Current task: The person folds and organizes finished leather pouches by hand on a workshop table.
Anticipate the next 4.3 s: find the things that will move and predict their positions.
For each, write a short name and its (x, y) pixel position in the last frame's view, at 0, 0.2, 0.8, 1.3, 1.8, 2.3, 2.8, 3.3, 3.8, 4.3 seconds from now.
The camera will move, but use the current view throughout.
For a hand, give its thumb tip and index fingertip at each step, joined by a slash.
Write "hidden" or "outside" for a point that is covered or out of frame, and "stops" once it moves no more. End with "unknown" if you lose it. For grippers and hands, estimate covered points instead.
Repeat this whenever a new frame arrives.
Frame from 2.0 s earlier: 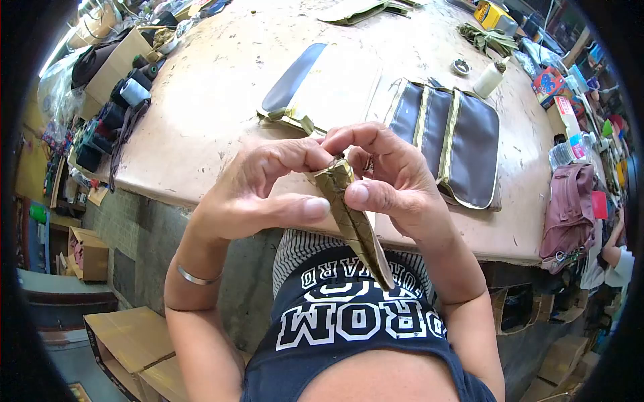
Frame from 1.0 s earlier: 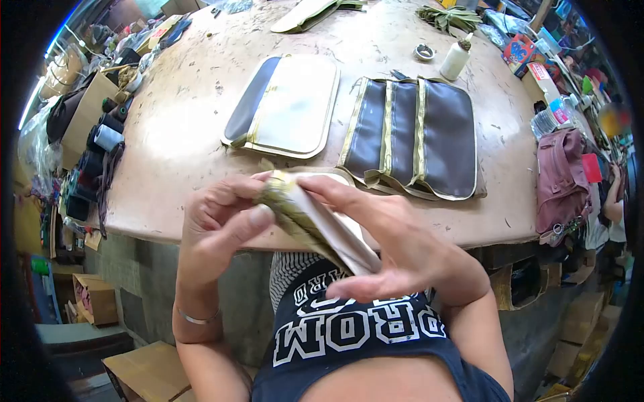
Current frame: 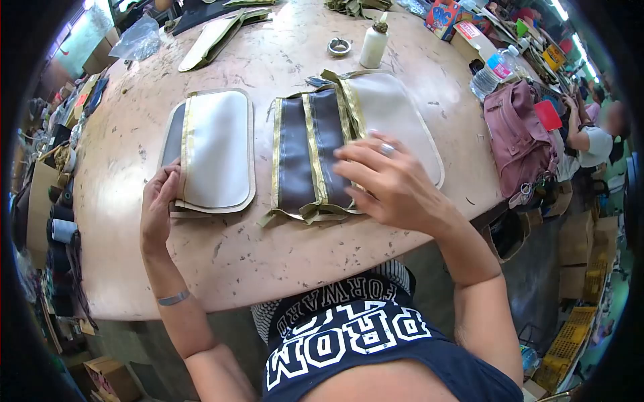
beige leather pouch with olive zipper: (394, 119) (394, 119) (394, 119) (394, 119) (399, 129) (393, 133) (394, 133) (394, 133) (391, 131) (387, 126)
cream white leather pouch with olive zipper: (217, 150) (209, 153) (193, 61) (222, 201) (224, 203) (226, 202) (228, 211) (223, 208) (228, 188) (228, 183)
dark brown leather pouch with olive zipper: (173, 136) (173, 136) (200, 150) (186, 126) stops
left hand: (175, 172)/(187, 169) (155, 185)/(182, 176) (171, 176)/(184, 167) (169, 177)/(181, 158) (184, 178)/(184, 158) (187, 181)/(186, 160) (189, 182)/(187, 158) (195, 188)/(174, 153) (199, 177)/(179, 152) (201, 172)/(185, 157)
right hand: (359, 186)/(344, 168) (258, 159)/(229, 140) outside (278, 127)/(235, 111) (399, 57)/(394, 52) (382, 69)/(376, 63) (458, 168)/(456, 159) (458, 179)/(456, 177) (410, 92)/(404, 88) (408, 100)/(405, 99)

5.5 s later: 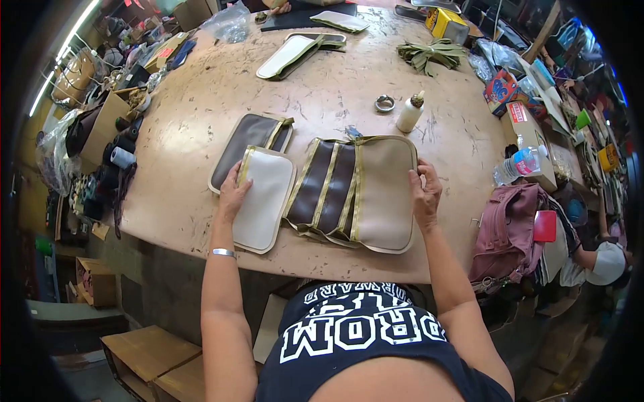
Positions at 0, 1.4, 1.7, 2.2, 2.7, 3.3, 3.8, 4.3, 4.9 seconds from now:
beige leather pouch with olive zipper: (384, 193) (476, 196) (405, 196) (377, 190) stops
cream white leather pouch with olive zipper: (264, 199) (266, 196) (266, 196) (262, 200) (245, 183) (238, 196) (234, 235) (236, 251) (236, 248)
left hand: (250, 181)/(243, 162) (348, 207)/(349, 197) (261, 209)/(255, 195) (236, 214)/(229, 206) (236, 212)/(242, 218) (250, 250)/(242, 229) (251, 245)/(240, 220) (248, 243)/(234, 229) (249, 231)/(236, 219)
right hand: (409, 172)/(414, 172) (494, 169)/(488, 166) (429, 182)/(431, 176) (422, 172)/(436, 154) (257, 218)/(238, 210) (272, 214)/(259, 207) (248, 247)/(251, 208) (252, 243)/(248, 219) (253, 221)/(246, 211)

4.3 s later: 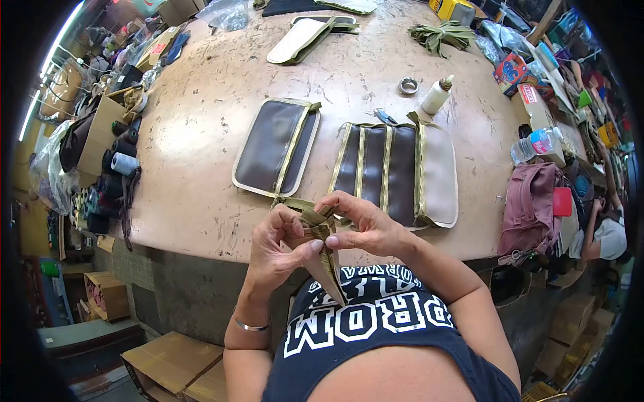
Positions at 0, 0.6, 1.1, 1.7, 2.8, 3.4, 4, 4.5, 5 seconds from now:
cream white leather pouch with olive zipper: (323, 256) (324, 255) (349, 230) (324, 221) (330, 235) (327, 221) (465, 126) (445, 170) (448, 181)
left hand: (320, 244)/(300, 230) (323, 230)/(304, 219) (294, 250)/(290, 236) (303, 254)/(299, 220) (327, 225)/(327, 213) (317, 203)/(321, 202) (286, 178)/(281, 158) (279, 174)/(281, 164) (274, 191)/(279, 172)
right hand: (329, 243)/(315, 216) (325, 219)/(311, 208) (406, 168)/(354, 165) (352, 199)/(332, 198) (333, 217)/(329, 199) (335, 214)/(329, 178) (496, 187)/(499, 167) (436, 221)/(428, 204) (365, 247)/(360, 240)

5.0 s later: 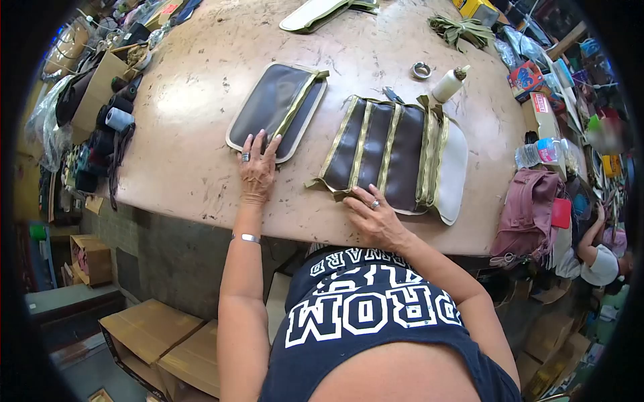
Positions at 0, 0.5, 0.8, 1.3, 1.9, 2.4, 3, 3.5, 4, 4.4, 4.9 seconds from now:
dark brown leather pouch with olive zipper: (272, 109) (272, 109) (272, 109) (272, 109) (272, 109) (275, 104) (195, 63) (304, 150) (326, 163) (324, 179) (316, 195)
left hand: (269, 155)/(276, 135) (267, 155)/(263, 131) (268, 155)/(262, 133) (269, 154)/(263, 132) (273, 155)/(265, 133) (263, 125)/(261, 125) (166, 79)/(167, 76) (298, 170)/(287, 143) (327, 225)/(317, 153) (321, 217)/(324, 195) (319, 205)/(311, 182)
right hand: (358, 224)/(353, 216) (360, 238)/(350, 222) (361, 238)/(353, 224) (360, 236)/(353, 223) (360, 235)/(355, 225) (303, 171)/(299, 161) (284, 155)/(275, 137) (308, 156)/(300, 133) (338, 150)/(333, 143) (349, 194)/(335, 173) (324, 194)/(318, 163)

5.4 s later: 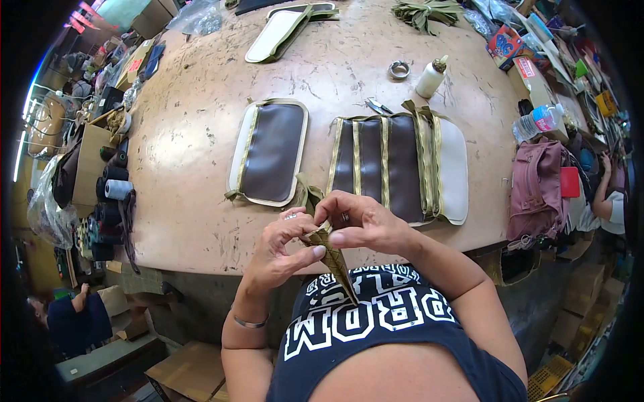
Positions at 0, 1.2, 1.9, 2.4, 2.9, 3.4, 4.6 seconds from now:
dark brown leather pouch with olive zipper: (329, 246) (306, 195) (313, 237) (318, 236) (326, 240) (324, 236) (313, 219)
left hand: (322, 251)/(321, 240) (292, 230)/(286, 218) (307, 266)/(303, 236) (311, 256)/(307, 242) (314, 246)/(313, 229) (302, 216)/(298, 207) (298, 194)/(299, 196)
right hand: (327, 238)/(317, 222) (306, 221)/(289, 207) (308, 263)/(300, 216) (313, 253)/(303, 223) (314, 225)/(306, 214) (315, 226)/(310, 196) (333, 209)/(323, 187)

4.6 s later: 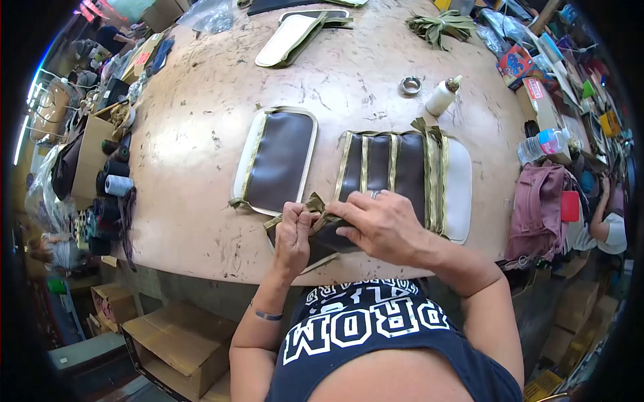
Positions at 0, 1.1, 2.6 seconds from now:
dark brown leather pouch with olive zipper: (320, 236) (323, 238) (486, 146)
left hand: (306, 211)/(307, 212) (317, 220)/(315, 218) (223, 202)/(221, 198)
right hand: (342, 229)/(334, 207) (344, 231)/(345, 220) (522, 207)/(529, 191)

